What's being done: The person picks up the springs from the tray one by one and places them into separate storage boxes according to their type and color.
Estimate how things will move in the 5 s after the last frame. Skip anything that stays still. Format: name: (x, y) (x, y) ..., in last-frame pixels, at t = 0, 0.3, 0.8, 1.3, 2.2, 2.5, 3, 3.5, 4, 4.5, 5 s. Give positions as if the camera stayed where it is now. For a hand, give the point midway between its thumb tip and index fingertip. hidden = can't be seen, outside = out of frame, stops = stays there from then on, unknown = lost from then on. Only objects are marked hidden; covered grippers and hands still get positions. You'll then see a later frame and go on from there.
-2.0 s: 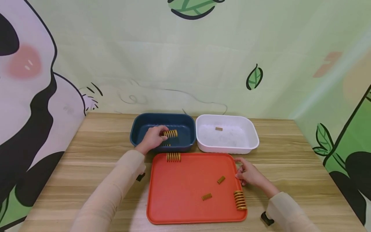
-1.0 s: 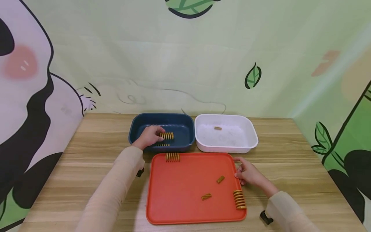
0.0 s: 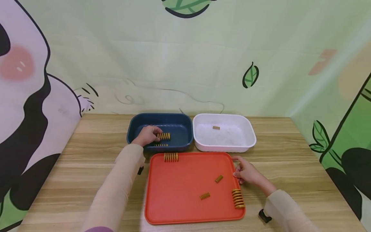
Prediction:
left hand: (161, 135) (161, 135) (163, 134) (162, 134) (165, 135) (166, 136) (168, 141) (168, 147) (169, 154) stops

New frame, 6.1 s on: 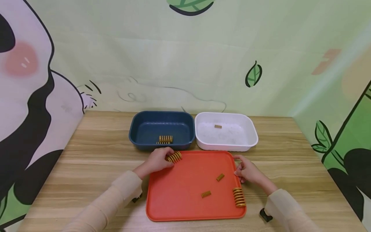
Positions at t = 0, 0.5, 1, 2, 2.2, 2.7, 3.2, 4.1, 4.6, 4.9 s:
large yellow spring: (174, 157) (177, 160) (178, 158) (178, 150) (177, 148) (174, 145) (171, 140) (165, 135) (163, 133) (161, 132)
left hand: (173, 156) (174, 158) (174, 157) (174, 150) (173, 148) (170, 145) (167, 140) (163, 136) (160, 134) (159, 133)

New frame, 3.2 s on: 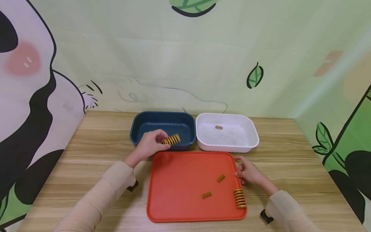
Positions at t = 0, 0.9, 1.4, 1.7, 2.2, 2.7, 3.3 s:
large yellow spring: (172, 140) (166, 136) (164, 134) (162, 132) (162, 130) stops
left hand: (168, 141) (164, 136) (161, 134) (160, 133) (159, 131) stops

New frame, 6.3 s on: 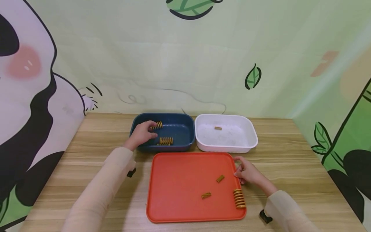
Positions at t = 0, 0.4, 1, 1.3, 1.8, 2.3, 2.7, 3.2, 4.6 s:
left hand: (157, 128) (160, 130) (165, 142) (165, 149) (162, 157) (159, 161) (156, 162) stops

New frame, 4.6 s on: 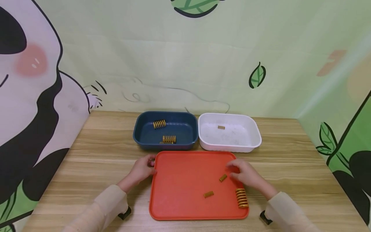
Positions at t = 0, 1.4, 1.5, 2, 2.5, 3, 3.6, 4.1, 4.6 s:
small yellow spring: (223, 178) (223, 177) (222, 177) (223, 175) (224, 173) (226, 168) (228, 161) (230, 154) (232, 147)
right hand: (223, 166) (218, 172) (218, 172) (219, 171) (220, 168) (221, 164) (223, 158) (225, 152) (226, 146)

